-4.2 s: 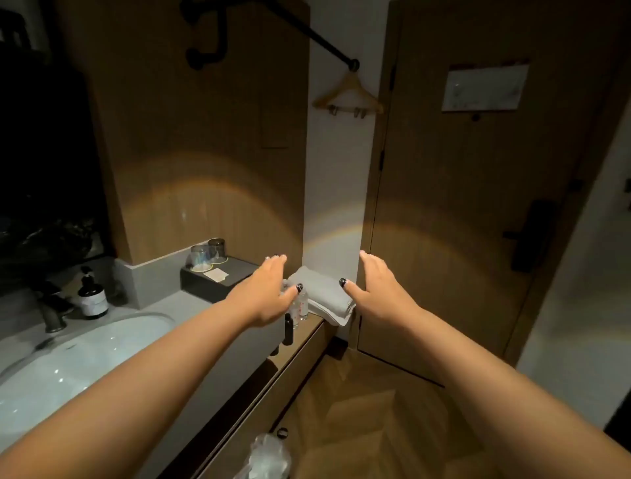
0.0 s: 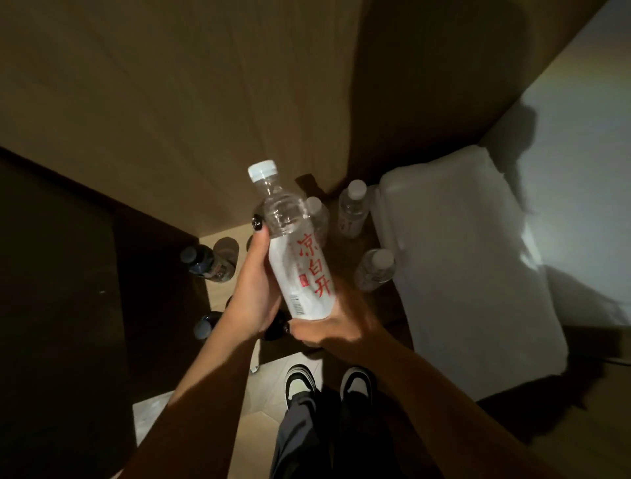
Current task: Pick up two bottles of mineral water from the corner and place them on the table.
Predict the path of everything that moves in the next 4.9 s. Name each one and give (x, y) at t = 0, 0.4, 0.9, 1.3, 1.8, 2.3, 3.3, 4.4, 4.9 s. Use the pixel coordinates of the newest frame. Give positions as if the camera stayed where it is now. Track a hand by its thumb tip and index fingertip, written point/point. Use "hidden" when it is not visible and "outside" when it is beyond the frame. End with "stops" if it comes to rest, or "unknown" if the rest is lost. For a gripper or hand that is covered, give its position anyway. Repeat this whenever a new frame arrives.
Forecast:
clear water bottle with white label: (294, 252) (289, 270) (278, 293) (272, 279) hidden hidden hidden hidden hidden
clear water bottle with white label: (374, 271) (374, 271) (381, 266) (415, 223) hidden hidden hidden hidden hidden
left hand: (263, 219)/(299, 213) (262, 232)/(305, 240) (261, 250)/(283, 254) (233, 206)/(261, 217) unknown
right hand: (286, 326)/(300, 275) (389, 255)/(424, 211) (378, 259)/(389, 243) (441, 170)/(455, 132) unknown

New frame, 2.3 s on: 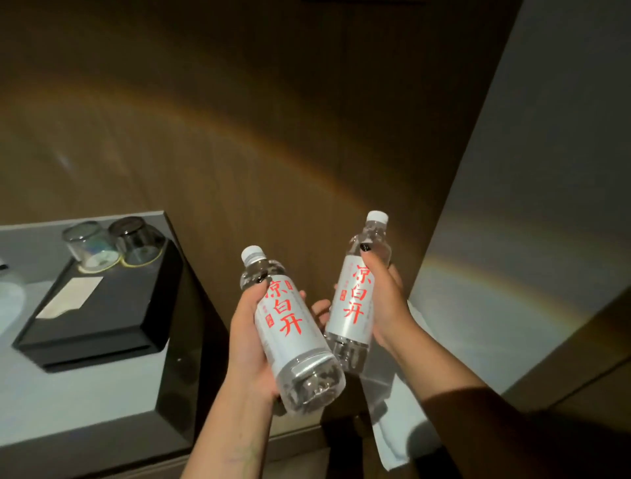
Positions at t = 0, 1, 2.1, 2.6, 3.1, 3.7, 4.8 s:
clear water bottle with white label: (290, 331) outside outside outside outside outside outside
clear water bottle with white label: (358, 294) outside outside outside outside outside outside
left hand: (274, 278)/(306, 294) outside outside outside outside outside outside
right hand: (357, 250)/(357, 255) outside outside outside outside outside outside

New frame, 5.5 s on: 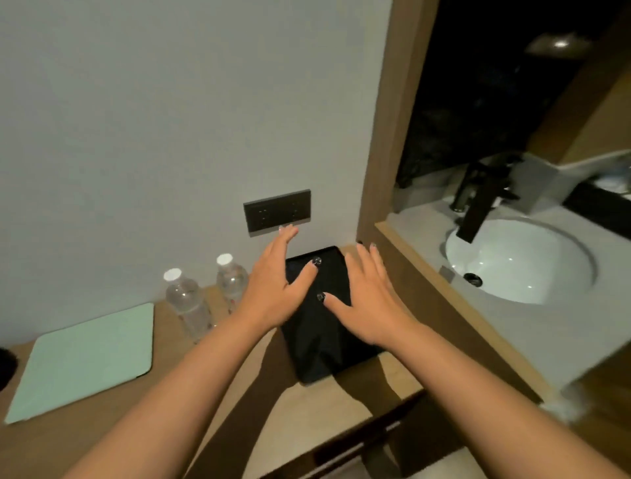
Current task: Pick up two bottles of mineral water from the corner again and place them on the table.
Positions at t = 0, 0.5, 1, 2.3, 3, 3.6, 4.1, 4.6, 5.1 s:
clear water bottle with white label: hidden hidden hidden (620, 256) (620, 256) (620, 256) (620, 256) (622, 259) outside
left hand: (315, 261)/(298, 223) outside outside outside outside outside outside outside outside
right hand: (324, 288)/(349, 242) outside outside outside outside outside outside outside outside

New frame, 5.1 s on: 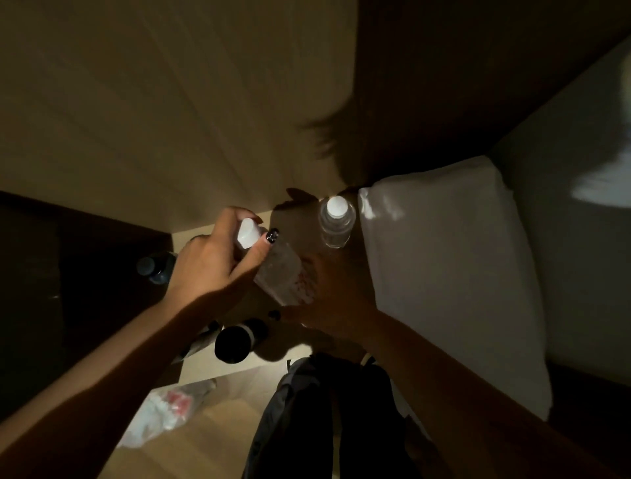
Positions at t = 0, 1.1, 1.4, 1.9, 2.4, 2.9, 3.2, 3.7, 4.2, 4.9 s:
clear water bottle with white label: (279, 269) (403, 321) (405, 319) (416, 338) outside hidden hidden hidden hidden hidden
clear water bottle with white label: (337, 222) (335, 222) (321, 241) (281, 263) outside outside hidden hidden hidden hidden
left hand: (273, 232)/(260, 217) (354, 229)/(330, 201) (341, 243)/(307, 219) (267, 251)/(236, 222) outside unknown
right hand: (273, 313)/(291, 262) (377, 323)/(397, 304) (378, 322)/(401, 298) (372, 364)/(404, 318) outside unknown

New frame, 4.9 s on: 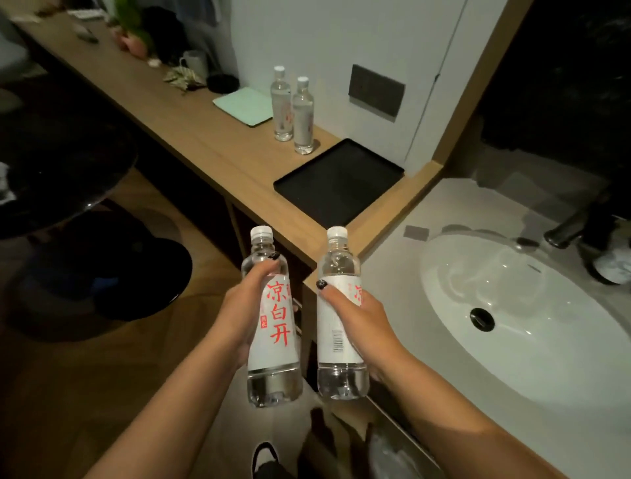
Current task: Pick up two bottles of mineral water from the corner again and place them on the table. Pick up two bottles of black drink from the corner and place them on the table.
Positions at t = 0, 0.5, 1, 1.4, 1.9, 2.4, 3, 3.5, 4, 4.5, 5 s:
clear water bottle with white label: (340, 314) (278, 193) (275, 121) (269, 99) (265, 104) (267, 106) (249, 88) (249, 88) hidden hidden hidden
clear water bottle with white label: (270, 318) (232, 190) (238, 117) (243, 84) (252, 95) (249, 88) (227, 69) (227, 69) hidden hidden hidden
left hand: (278, 262)/(285, 283) (247, 158)/(251, 182) (255, 112)/(250, 113) (254, 100)/(257, 87) (257, 114)/(262, 96) (255, 107)/(266, 89) (274, 47)/(293, 24) (296, 101)/(303, 104) (321, 265)/(335, 276) outside outside
right hand: (317, 287)/(324, 292) (268, 180)/(279, 187) (267, 121)/(278, 122) (259, 109)/(279, 105) (257, 111)/(273, 109) (258, 116)/(277, 113) (269, 73)/(305, 48) (271, 136)/(326, 117) (233, 343)/(325, 393) outside unknown

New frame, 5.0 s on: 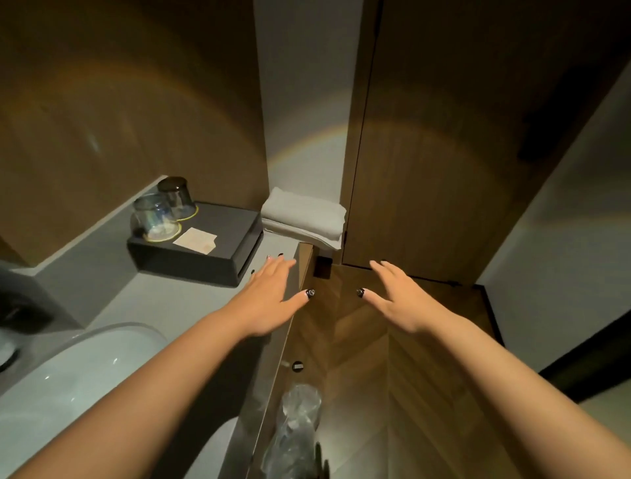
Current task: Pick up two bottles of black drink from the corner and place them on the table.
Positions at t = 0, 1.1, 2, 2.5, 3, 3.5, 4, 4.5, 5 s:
black drink bottle: hidden hidden (284, 261) (284, 261) (283, 262) (282, 243) (288, 228) (285, 221) (281, 192)
black drink bottle: hidden (254, 263) (254, 263) (254, 263) (254, 263) (254, 263) (254, 263) (256, 257) (265, 221)
left hand: (309, 291)/(296, 254) (324, 209)/(315, 210) (278, 215)/(266, 222) (282, 247)/(273, 255) (280, 255)/(275, 263) (270, 232)/(276, 240) (262, 247)/(251, 262) (256, 247)/(251, 259) (259, 207)/(255, 223)
right hand: (359, 288)/(369, 256) (351, 196)/(347, 192) (299, 189)/(291, 189) (294, 223)/(287, 226) (290, 243)/(285, 244) (292, 245)/(280, 247) (294, 236)/(291, 228) (288, 229)/(284, 221) (285, 192)/(282, 197)

